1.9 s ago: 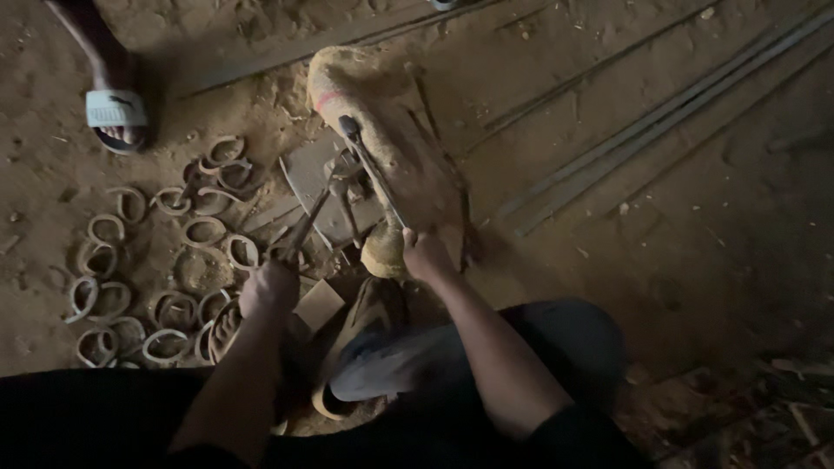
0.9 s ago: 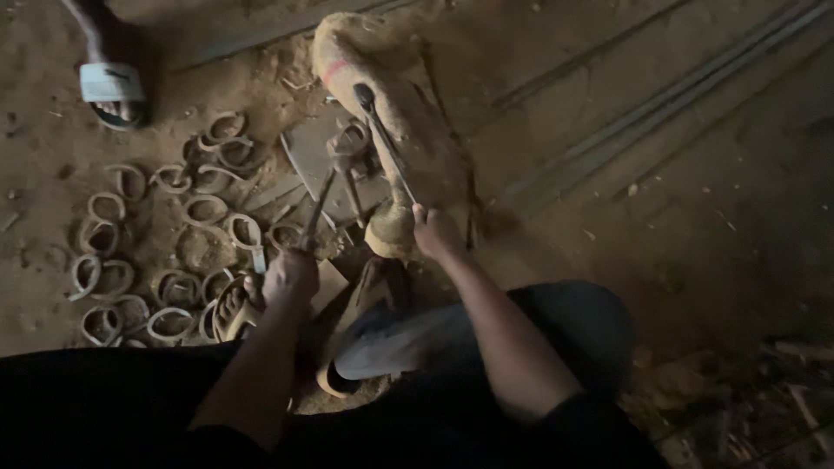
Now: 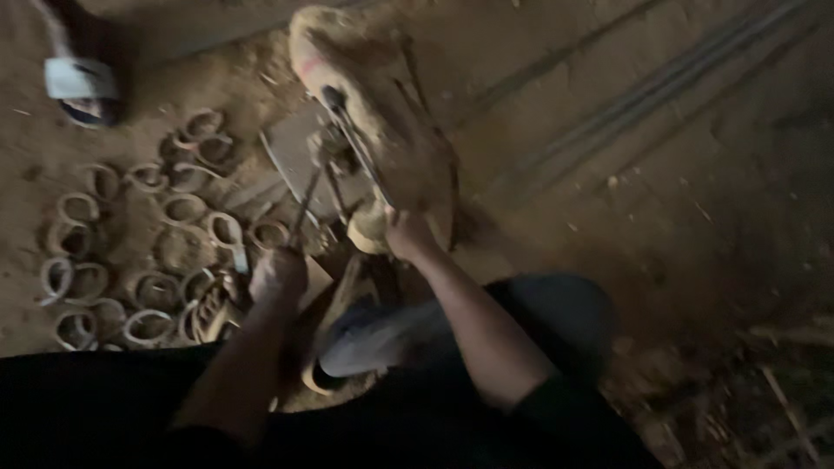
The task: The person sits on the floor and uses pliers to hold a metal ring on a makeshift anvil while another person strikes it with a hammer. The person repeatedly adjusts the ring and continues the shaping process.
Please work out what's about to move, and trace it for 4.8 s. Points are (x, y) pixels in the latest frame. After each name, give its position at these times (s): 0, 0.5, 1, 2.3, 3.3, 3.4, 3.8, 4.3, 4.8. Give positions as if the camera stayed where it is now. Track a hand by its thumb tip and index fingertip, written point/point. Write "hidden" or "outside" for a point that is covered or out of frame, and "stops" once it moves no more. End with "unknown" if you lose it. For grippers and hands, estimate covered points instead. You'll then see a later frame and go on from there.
long metal tongs: (302, 211) (304, 222) (302, 211) (306, 211) (309, 208) (309, 207) (309, 196) (316, 216) (278, 190)
long-handled metal chisel: (361, 150) (358, 156) (381, 166) (364, 146) (360, 147) (361, 148) (373, 145) (371, 155) (420, 128)
rusty metal ring: (334, 141) (335, 151) (325, 142) (331, 135) (330, 136) (330, 136) (338, 127) (336, 139) (323, 101)
left hand: (300, 243)/(293, 266) (301, 250)/(292, 265) (304, 237)/(296, 260) (303, 240)/(298, 262) (304, 240)/(299, 262) (304, 239)/(300, 263) (307, 242)/(302, 260) (313, 251)/(303, 267) (271, 238)/(263, 242)
right hand: (385, 205)/(395, 219) (388, 211)/(397, 221) (414, 218)/(416, 235) (408, 201)/(416, 215) (396, 203)/(406, 221) (396, 205)/(405, 223) (401, 201)/(411, 217) (404, 206)/(412, 217) (417, 153)/(430, 140)

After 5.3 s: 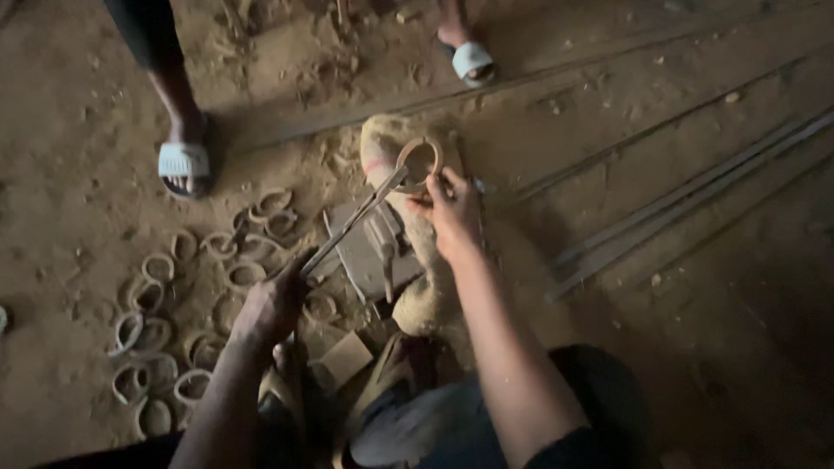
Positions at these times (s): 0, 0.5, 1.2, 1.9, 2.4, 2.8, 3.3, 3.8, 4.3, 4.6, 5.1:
long metal tongs: (341, 232) (301, 250) (329, 247) (327, 250) (328, 252) (327, 245) (319, 240) (328, 249) (326, 249) (327, 250) (334, 248)
long-handled metal chisel: (457, 208) (457, 208) (457, 208) (457, 208) (457, 208) (457, 208) (457, 208) (457, 208) (476, 219) (479, 181) (409, 214)
rusty metal ring: (418, 163) (367, 188) (385, 216) (381, 207) (380, 202) (382, 204) (376, 203) (376, 203) (379, 205) stops
burlap sack with red stripe: (424, 219) (424, 219) (392, 182) (389, 181) (394, 176) (402, 178) (402, 180) (420, 202) stops
left hand: (306, 288)/(310, 254) (277, 289)/(270, 302) (310, 268)/(292, 287) (303, 283)/(307, 258) (308, 278)/(297, 287) (303, 267)/(291, 282) (293, 264)/(281, 287) (311, 274)/(299, 290) (310, 274)/(291, 292) stops
right hand: (429, 178)/(425, 179) (395, 182)/(404, 168) (414, 237)/(397, 203) (398, 228)/(388, 193) (403, 220)/(390, 184) (409, 219)/(401, 185) (407, 217)/(401, 186) (432, 203)/(434, 193) (484, 273)/(499, 271) (494, 226)/(503, 244) (441, 279)/(444, 285)

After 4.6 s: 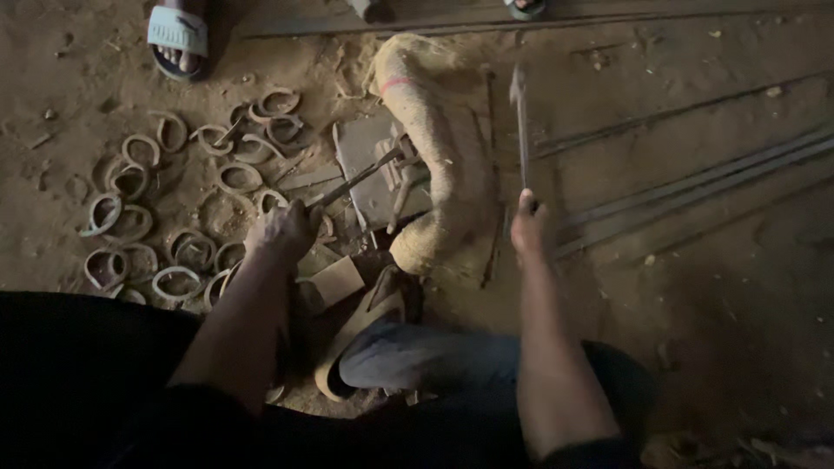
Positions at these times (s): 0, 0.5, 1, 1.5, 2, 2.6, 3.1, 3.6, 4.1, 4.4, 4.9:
long-handled metal chisel: (524, 141) (445, 164) (437, 169) (432, 172) (432, 174) (428, 172) (432, 175) (433, 174) stops
left hand: (322, 209)/(304, 221) (323, 209)/(299, 224) (320, 209)/(300, 224) (320, 206)/(293, 223) (321, 208)/(300, 217) (323, 206)/(300, 217) (327, 205)/(300, 220) (326, 206)/(300, 220) (321, 202)/(295, 220) (324, 207)/(300, 220) (340, 229)/(327, 245)
right hand: (523, 192)/(527, 213) (459, 239)/(459, 245) (450, 233)/(455, 244) (447, 235)/(451, 247) (439, 235)/(444, 248) (441, 235)/(447, 245) (444, 234)/(449, 247) (444, 232)/(446, 244) (445, 229)/(448, 237) stops

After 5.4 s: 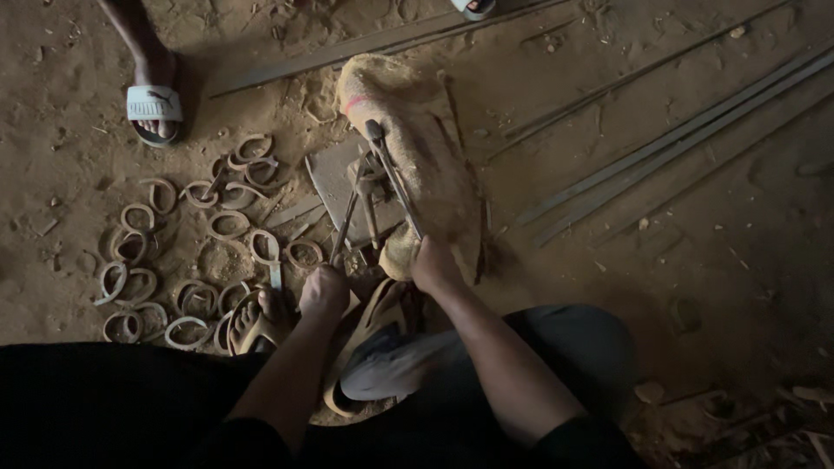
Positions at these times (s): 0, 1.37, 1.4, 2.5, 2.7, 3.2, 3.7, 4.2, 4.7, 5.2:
long metal tongs: (345, 224) (354, 236) (353, 236) (326, 222) (321, 215) (320, 202) (317, 211) (314, 212) (307, 195) (303, 196)
long-handled metal chisel: (396, 182) (438, 170) (436, 174) (475, 201) stops
burlap sack with red stripe: (414, 165) (414, 165) (414, 165) (414, 165) (414, 165) (414, 165) (414, 165) (414, 165) (414, 165) (420, 149)
left hand: (340, 257)/(333, 280) (362, 272)/(351, 286) (362, 271)/(352, 285) (314, 264)/(309, 242) (303, 257)/(299, 229) (298, 242)/(299, 210) (296, 244)/(295, 219) (278, 231)/(275, 242) (273, 214)/(257, 238) (273, 207)/(252, 229)
right hand: (414, 245)/(422, 244) (442, 225)/(444, 235) (442, 227)/(444, 237) (379, 163)/(385, 166) (382, 163)/(386, 166) (381, 167)/(391, 167) (383, 168)/(401, 164) (384, 168)/(403, 163) (381, 160)/(390, 162) (412, 149)/(420, 135)

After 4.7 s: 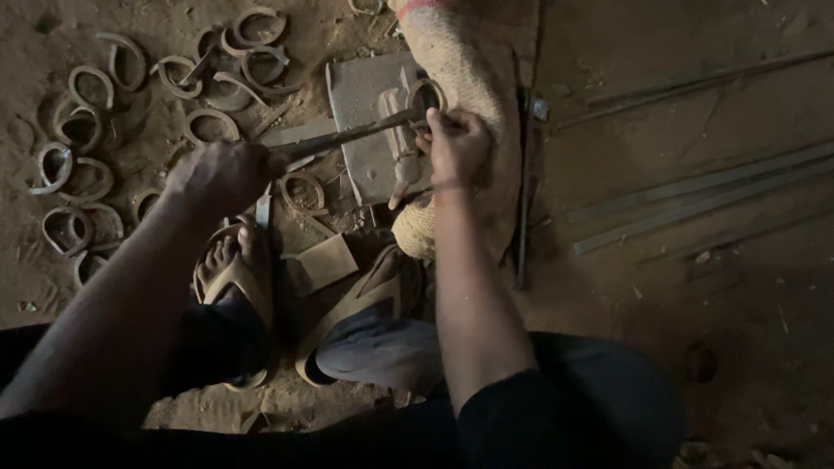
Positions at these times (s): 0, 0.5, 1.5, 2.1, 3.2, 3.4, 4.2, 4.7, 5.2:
long-handled metal chisel: (528, 190) (528, 190) (526, 192) (631, 82) (457, 133) (457, 137) (455, 138) (454, 136) (478, 117)
rusty metal ring: (426, 102) (424, 105) (413, 127) (417, 112) (424, 112) (423, 114) (432, 115) (432, 116) (396, 80)
left hand: (286, 159)/(260, 181) (288, 151)/(255, 168) (291, 163)/(263, 175) (297, 167)/(268, 185) (299, 157)/(266, 178) (295, 154)/(263, 171) (300, 155)/(265, 163) (301, 157)/(262, 164) (281, 171)/(256, 164)
right hand: (433, 109)/(443, 114) (479, 109)/(493, 90) (508, 236)/(518, 236) (589, 183)/(569, 182) (477, 205)/(482, 207) (478, 210)/(481, 220) (466, 215)/(470, 226) (464, 217)/(468, 225) (481, 200)/(485, 210)

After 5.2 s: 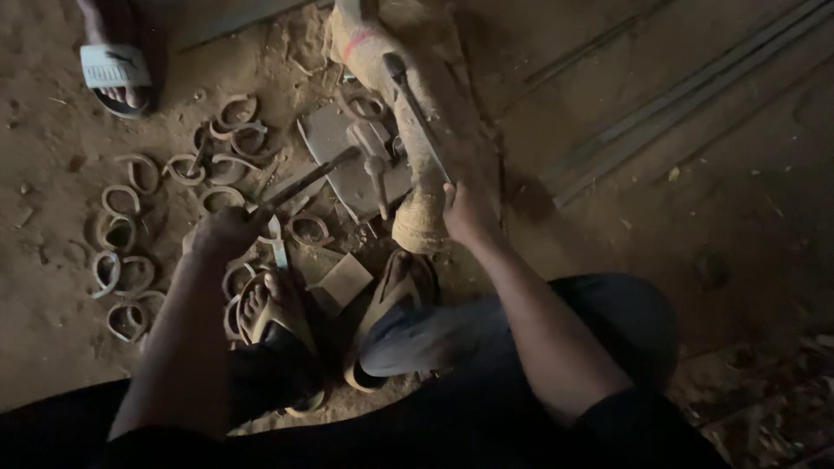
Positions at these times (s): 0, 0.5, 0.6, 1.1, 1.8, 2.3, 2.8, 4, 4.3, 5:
long metal tongs: (300, 185) (309, 204) (311, 205) (300, 213) (259, 185) (313, 176) (380, 258) (373, 246) (373, 255) (274, 202)
long-handled metal chisel: (422, 125) (417, 144) (413, 165) (412, 166) (412, 169) (412, 169) (412, 169) (412, 169) (412, 169) (458, 138)
rusty metal ring: (365, 103) (365, 103) (365, 103) (339, 124) (411, 29) (620, 97) (609, 175) (523, 186) (497, 156) hidden
left hand: (272, 218)/(251, 221) (287, 248)/(284, 246) (288, 250)/(287, 245) (265, 252)/(269, 247) (244, 236)/(253, 227) (262, 295)/(266, 264) (309, 340)/(313, 292) (298, 325)/(285, 285) (320, 318)/(304, 308) (249, 247)/(238, 273)
right hand: (446, 191)/(454, 199) (460, 188)/(469, 182) (463, 188)/(471, 183) (342, 139)/(342, 121) (411, 26)/(404, 31) (675, 116)/(655, 117) (655, 201)/(678, 206) (570, 189)/(556, 201) (543, 154)/(539, 146) (485, 184)/(492, 195)

